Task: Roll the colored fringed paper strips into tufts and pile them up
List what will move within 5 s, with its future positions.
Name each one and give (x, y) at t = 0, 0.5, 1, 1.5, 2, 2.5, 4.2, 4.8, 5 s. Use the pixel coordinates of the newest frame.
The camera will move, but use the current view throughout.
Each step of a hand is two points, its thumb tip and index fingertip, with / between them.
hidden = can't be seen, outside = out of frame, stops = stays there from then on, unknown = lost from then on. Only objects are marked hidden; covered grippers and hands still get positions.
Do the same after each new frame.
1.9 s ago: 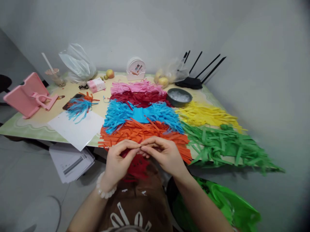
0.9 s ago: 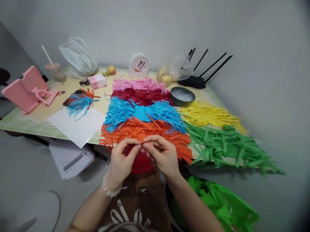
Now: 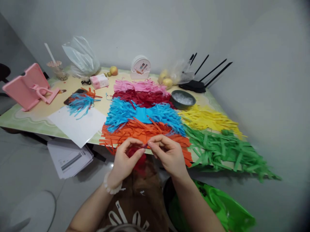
dark red fringed paper tuft: (139, 161) (137, 158) (49, 124) (75, 101) (78, 101) stops
pink fringed paper strip: (139, 86) (139, 86) (139, 86) (139, 86) (139, 86) (143, 85) (129, 72) (97, 59) (115, 101)
left hand: (145, 148)/(142, 145) (144, 146)/(138, 147) (57, 99)/(56, 99) (98, 101)/(97, 103) (143, 88)/(143, 86) (143, 90)/(142, 89) (118, 60)/(116, 61) (99, 64)/(100, 66) (123, 107)/(124, 109)
right hand: (148, 143)/(148, 145) (147, 137)/(146, 139) (145, 139)/(143, 135) (150, 115)/(147, 117) (145, 90)/(145, 88) (146, 89)/(147, 87) (137, 90)/(138, 87) (134, 85)/(134, 76) (128, 112)/(124, 96)

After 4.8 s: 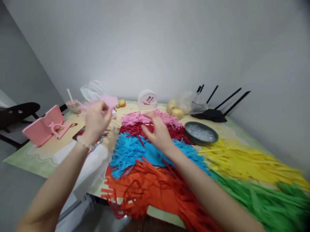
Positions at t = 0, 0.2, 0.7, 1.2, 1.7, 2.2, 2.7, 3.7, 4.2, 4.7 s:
pink fringed paper strip: (106, 104) (122, 145) (163, 194) (173, 212) (174, 218) (168, 211) (171, 213) (166, 198) (163, 195) (165, 201)
left hand: (107, 110)/(108, 112) (129, 156)/(131, 159) (142, 198)/(150, 200) (148, 216)/(153, 221) outside (161, 223)/(160, 222) (149, 219)/outside (154, 210)/(158, 202) (157, 207)/(156, 198) (158, 212)/(160, 204)
right hand: (143, 127)/(141, 116) (135, 162)/(130, 143) (199, 220)/(179, 204) outside outside outside outside (189, 218)/(181, 210) (183, 215)/(175, 205) (186, 219)/(177, 208)

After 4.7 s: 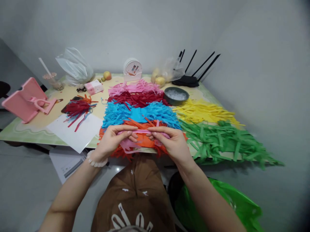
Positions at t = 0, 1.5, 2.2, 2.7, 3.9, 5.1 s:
pink fringed paper strip: (141, 132) (145, 134) (148, 112) (142, 115) (125, 137) (118, 145)
left hand: (134, 132)/(136, 131) (137, 129)/(143, 127) (138, 103)/(137, 105) (140, 104)/(138, 107) (131, 123)/(131, 122) (115, 128)/(116, 131)
right hand: (151, 133)/(148, 131) (142, 132)/(139, 133) (152, 99)/(148, 102) (167, 91)/(170, 88) (133, 120)/(133, 122) (129, 123)/(129, 125)

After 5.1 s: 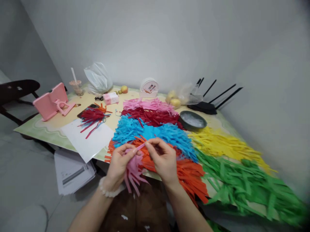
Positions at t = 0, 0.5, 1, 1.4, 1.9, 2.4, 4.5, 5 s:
pink fringed paper strip: (134, 167) (82, 122) (93, 117) stops
yellow fringed paper strip: (225, 146) (225, 146) (225, 146) (225, 146) (225, 146) (228, 135) hidden (158, 134)
left hand: (132, 146)/(131, 149) (104, 112)/(102, 111) unknown
right hand: (148, 144)/(146, 146) (155, 156)/(151, 154) (254, 154)/(250, 154) (239, 152)/(240, 148) (247, 151)/(246, 147) (247, 150)/(248, 148) (232, 146)/(233, 144) (170, 142)/(160, 131)

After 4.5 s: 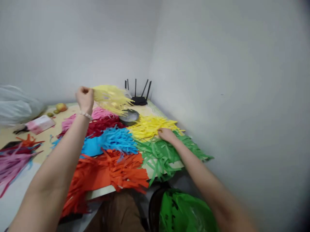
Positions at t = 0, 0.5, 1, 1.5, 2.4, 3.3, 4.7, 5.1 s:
yellow fringed paper strip: hidden (84, 155) (88, 174) (84, 192) (94, 184) (94, 185) (94, 179) (93, 180)
right hand: (155, 132)/(156, 129) (81, 166)/(67, 160) (92, 188)/(65, 187) (78, 220)/(61, 230) (87, 203)/(92, 210) (81, 201)/(87, 199) (86, 196)/(87, 197) (85, 193)/(90, 191)

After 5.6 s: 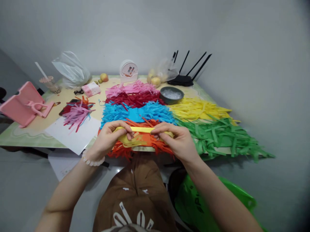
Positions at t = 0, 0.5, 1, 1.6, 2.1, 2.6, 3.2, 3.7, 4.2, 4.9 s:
yellow fringed paper strip: (141, 130) (143, 131) (140, 131) (136, 136) (138, 132) (128, 131) (131, 115) (117, 118) (104, 122) (112, 139)
left hand: (130, 129)/(130, 132) (134, 133)/(135, 131) (131, 132)/(134, 130) (129, 135)/(135, 133) (128, 133)/(131, 133) (124, 131)/(129, 130) (126, 115)/(129, 115) unknown
right hand: (157, 133)/(152, 135) (153, 132)/(150, 130) (151, 133)/(148, 132) (150, 137)/(141, 140) (144, 132)/(136, 130) (128, 135)/(126, 138) (127, 115)/(125, 115) (161, 89)/(163, 88) (164, 86)/(165, 89) (118, 127)/(120, 127)

